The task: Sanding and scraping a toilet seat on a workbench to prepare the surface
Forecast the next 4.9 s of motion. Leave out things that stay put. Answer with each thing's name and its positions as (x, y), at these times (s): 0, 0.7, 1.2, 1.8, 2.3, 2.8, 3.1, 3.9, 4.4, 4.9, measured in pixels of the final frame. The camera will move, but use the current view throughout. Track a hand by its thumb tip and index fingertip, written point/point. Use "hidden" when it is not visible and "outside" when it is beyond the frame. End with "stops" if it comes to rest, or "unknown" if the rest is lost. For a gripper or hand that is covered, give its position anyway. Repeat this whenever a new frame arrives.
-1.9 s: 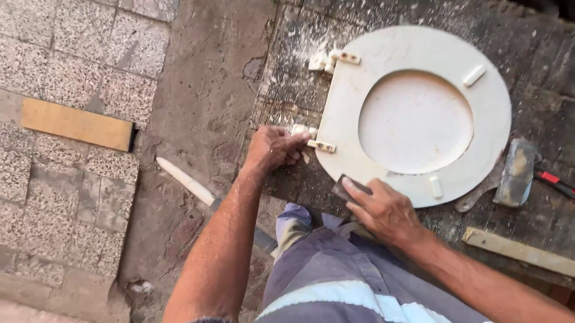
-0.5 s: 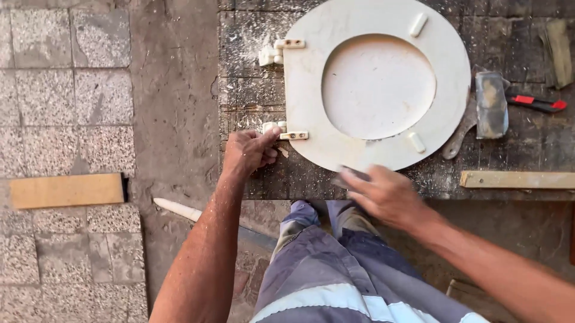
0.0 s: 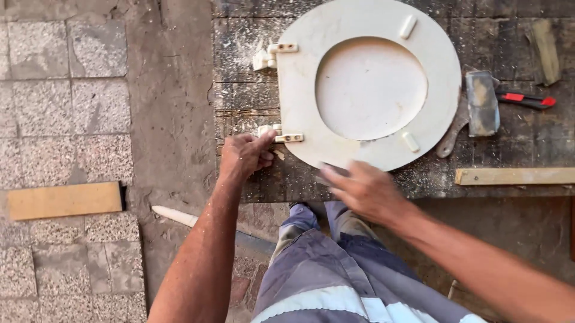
dark brown sandpaper block: (334, 175) (362, 181) (367, 180) (343, 165) (339, 156) (328, 146) (377, 159) (380, 155) (362, 153) (347, 149)
right hand: (332, 191)/(323, 172) (357, 198)/(348, 179) (368, 194)/(359, 176) (341, 181)/(330, 160) (337, 170)/(329, 150) (326, 161)/(319, 142) (376, 174)/(367, 153) (380, 168)/(374, 153) (361, 167)/(355, 152) (345, 164)/(337, 142)

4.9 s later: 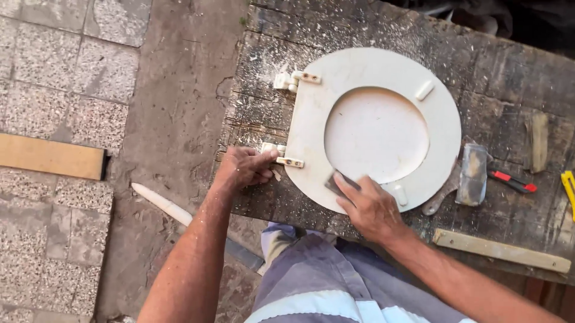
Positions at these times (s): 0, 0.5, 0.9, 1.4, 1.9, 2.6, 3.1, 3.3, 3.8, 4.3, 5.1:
dark brown sandpaper block: (342, 186) (362, 199) (380, 203) (368, 194) (342, 191) (367, 206) (332, 198) (354, 210) (362, 219) (337, 208) (350, 214)
right hand: (337, 200)/(334, 176) (357, 214)/(353, 192) (379, 218)/(376, 201) (372, 207)/(360, 192) (346, 206)/(332, 190) (368, 223)/(355, 203) (331, 212)/(321, 193) (352, 227)/(344, 205) (358, 234)/(352, 214) (334, 222)/(327, 204) (343, 227)/(339, 210)

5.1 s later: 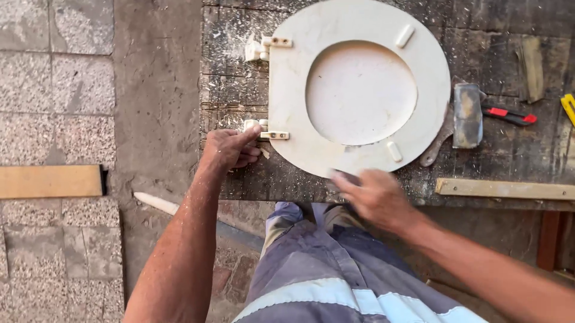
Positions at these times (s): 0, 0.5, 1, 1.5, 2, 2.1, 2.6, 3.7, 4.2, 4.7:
dark brown sandpaper block: (346, 181) (316, 175) (344, 184) (415, 190) (422, 200) (420, 197) (423, 196) (369, 166) (350, 159) (365, 163)
left hand: (263, 127)/(255, 145) (263, 127)/(255, 144) (263, 129)/(254, 146) (380, 227)/(368, 178) (356, 182)/(314, 136) (405, 223)/(380, 163) (391, 206)/(363, 153) (306, 148)/(264, 109) (305, 146)/(265, 114) (305, 150)/(265, 115)
right hand: (341, 196)/(334, 180) (313, 189)/(309, 172) (343, 201)/(332, 180) (407, 202)/(413, 167) (416, 214)/(418, 181) (414, 212)/(416, 180) (417, 209)/(417, 185) (371, 183)/(364, 164) (353, 176)/(344, 159) (370, 180)/(355, 159)

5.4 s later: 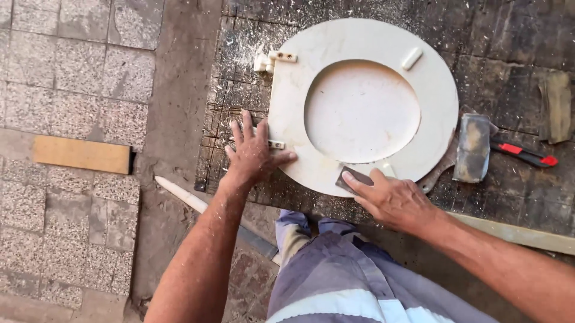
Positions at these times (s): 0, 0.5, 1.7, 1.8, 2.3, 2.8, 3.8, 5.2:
dark brown sandpaper block: (355, 180) (341, 173) (335, 173) (345, 177) (355, 186) (340, 182) (342, 194) (314, 184)
right hand: (358, 197)/(347, 176) (346, 191)/(331, 168) (339, 189)/(330, 172) (347, 193)/(339, 170) (358, 204)/(349, 183) (339, 196)/(332, 174) (344, 214)/(331, 189) (314, 202)/(304, 181)

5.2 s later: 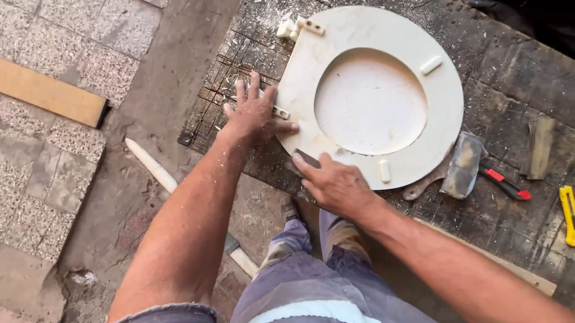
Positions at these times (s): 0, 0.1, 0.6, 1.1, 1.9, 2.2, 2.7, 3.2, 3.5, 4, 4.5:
dark brown sandpaper block: (306, 164) (311, 166) (334, 183) (353, 194) (356, 184) (340, 170) (336, 169) (325, 160) (338, 169) (334, 168) (321, 162)
left hand: (297, 129)/(277, 88) (297, 130)/(277, 88) (299, 131)/(275, 90) (303, 131)/(267, 81) (301, 158)/(263, 89) (298, 163)/(263, 88) (299, 162)/(262, 90) (296, 160)/(263, 90) (294, 162)/(261, 92) (289, 153)/(263, 91) (290, 153)/(263, 89)
right hand: (302, 182)/(297, 160) (309, 184)/(302, 159) (333, 202)/(322, 175) (351, 212)/(343, 184) (345, 170)/(358, 183) (328, 167)/(349, 168) (322, 169)/(345, 171) (311, 157)/(333, 163) (327, 168)/(349, 173) (321, 168)/(342, 170) (307, 159)/(329, 166)

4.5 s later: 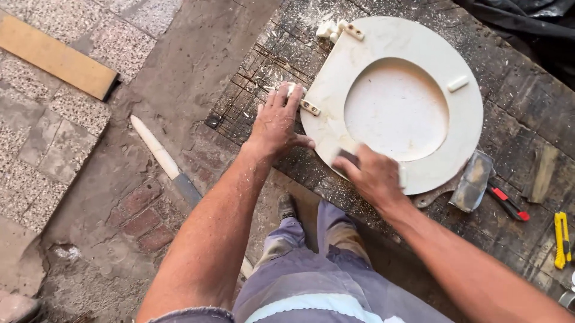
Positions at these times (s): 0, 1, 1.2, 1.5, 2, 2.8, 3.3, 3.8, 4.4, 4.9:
dark brown sandpaper block: (347, 161) (345, 162) (329, 150) (349, 161) (343, 157) (368, 163) (376, 148) (365, 143) (351, 136) (352, 128)
left hand: (316, 149)/(299, 84) (310, 133)/(302, 86) (311, 133)/(301, 86) (310, 134)/(301, 87) (311, 133)/(301, 85) (310, 133)/(302, 87) (308, 125)/(301, 98) (313, 134)/(304, 84) (309, 135)/(302, 92) (312, 135)/(303, 89)
right hand: (335, 157)/(354, 166) (330, 159)/(349, 167) (313, 150)/(338, 152) (335, 157)/(353, 165) (329, 153)/(350, 161) (356, 160)/(377, 169) (367, 152)/(374, 152) unknown

